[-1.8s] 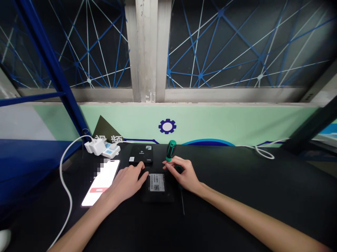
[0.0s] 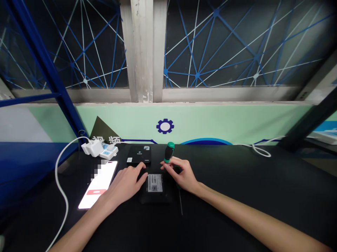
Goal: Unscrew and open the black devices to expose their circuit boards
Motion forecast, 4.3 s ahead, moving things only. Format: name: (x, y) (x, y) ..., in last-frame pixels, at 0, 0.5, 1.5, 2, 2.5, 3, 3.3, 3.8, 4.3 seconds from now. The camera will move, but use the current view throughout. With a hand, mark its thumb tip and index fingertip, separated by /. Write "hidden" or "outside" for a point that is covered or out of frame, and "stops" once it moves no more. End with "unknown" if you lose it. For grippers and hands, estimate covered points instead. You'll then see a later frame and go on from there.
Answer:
green and black screwdriver: (167, 160) (171, 158) (172, 155) (171, 159) (168, 162) stops
left hand: (146, 173)/(145, 170) (147, 173)/(143, 171) (146, 176)/(133, 191) (147, 173)/(134, 190) (144, 173)/(133, 186) (144, 173)/(133, 187) (136, 169)/(139, 159) (137, 170)/(139, 157) (143, 170)/(143, 165)
right hand: (164, 164)/(162, 167) (167, 162)/(164, 163) (168, 159)/(166, 161) (167, 163)/(166, 168) (164, 167)/(165, 173) (163, 167)/(167, 173) (164, 167)/(167, 174) (163, 168)/(169, 173) (164, 168)/(164, 172)

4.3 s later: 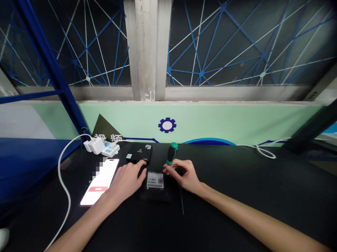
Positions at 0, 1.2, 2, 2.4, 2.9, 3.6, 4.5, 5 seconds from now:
green and black screwdriver: (170, 162) (168, 161) (168, 162) (168, 161) (168, 162) (168, 162) (180, 157) (174, 164)
right hand: (166, 168)/(165, 171) (165, 166)/(168, 171) (165, 167)/(166, 172) (164, 167)/(167, 172) (163, 168)/(168, 173) (164, 167)/(167, 172) (172, 158)/(173, 149) (174, 151)/(173, 149)

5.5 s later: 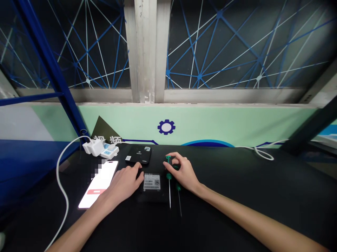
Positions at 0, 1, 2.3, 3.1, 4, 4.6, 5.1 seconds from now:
black set-top box: (152, 185) (153, 186) (154, 185) (155, 176) (151, 183) (149, 183) (148, 185)
green and black screwdriver: (169, 176) (176, 189) (185, 200) stops
right hand: (165, 162)/(167, 158) (171, 174)/(172, 171) (160, 188)/(161, 170) (160, 177)/(161, 162) (163, 203)/(157, 195) (167, 171)/(167, 170) (165, 175)/(170, 170)

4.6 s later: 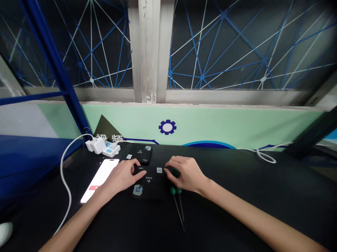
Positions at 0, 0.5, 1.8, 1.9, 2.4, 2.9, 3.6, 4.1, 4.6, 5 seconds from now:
black set-top box: (149, 181) (148, 183) (155, 187) (155, 186) (158, 179) (157, 179) (162, 167) (164, 159) (165, 156) (165, 155)
left hand: (145, 170)/(139, 169) (147, 173)/(140, 169) (151, 178)/(134, 177) (152, 178)/(133, 179) (150, 172)/(136, 180) (134, 167)/(144, 154) (137, 171)/(145, 158) (141, 174)/(149, 160) stops
right hand: (166, 170)/(167, 170) (165, 174)/(169, 170) (175, 177)/(180, 176) (176, 177)/(180, 176) (176, 176)/(179, 175) (167, 177)/(164, 172) (164, 179)/(158, 171) (161, 172)/(163, 166) (163, 168)/(163, 158) (164, 166)/(163, 154)

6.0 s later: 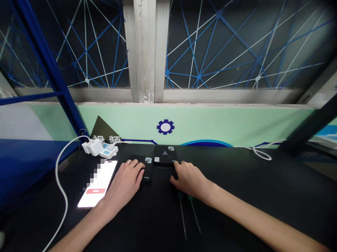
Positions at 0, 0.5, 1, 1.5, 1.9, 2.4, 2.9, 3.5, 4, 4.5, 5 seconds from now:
black set-top box: (141, 169) (140, 176) (149, 182) (148, 182) (148, 182) (149, 183) (151, 174) (152, 173) (152, 174) (150, 181) (149, 183)
green and black screwdriver: (180, 195) (178, 185) (176, 184) (177, 193) stops
green and black screwdriver: (190, 198) (188, 189) (194, 196) stops
left hand: (143, 168)/(145, 169) (140, 169)/(139, 162) (148, 173)/(148, 168) (139, 168)/(139, 167) (139, 168)/(139, 167) (140, 168)/(141, 167) (138, 159)/(140, 162) (135, 167)/(134, 176) (138, 162)/(133, 176) (141, 165)/(136, 177) (142, 170)/(141, 168)
right hand: (174, 175)/(177, 170) (175, 167)/(180, 166) (174, 166)/(181, 164) (160, 178)/(161, 169) (161, 177)/(161, 171) (160, 198)/(155, 166) (161, 183)/(157, 157) (164, 177)/(158, 164) (168, 177)/(158, 175) (165, 199)/(161, 191) (164, 186)/(169, 182)

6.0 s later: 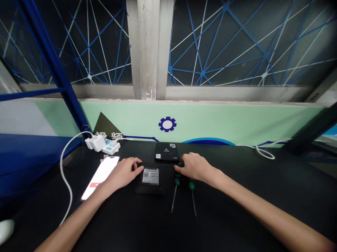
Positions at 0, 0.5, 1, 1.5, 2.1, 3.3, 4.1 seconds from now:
green and black screwdriver: (177, 181) (176, 179) (171, 176) (174, 161) (173, 153) (168, 155) (167, 157)
green and black screwdriver: (191, 185) (182, 181) (174, 182) (171, 182) stops
right hand: (176, 166)/(185, 168) (171, 163)/(180, 166) (168, 158)/(177, 163) (176, 144)/(179, 147) (182, 143)/(184, 143) (167, 158)/(162, 157) (162, 163)/(166, 165)

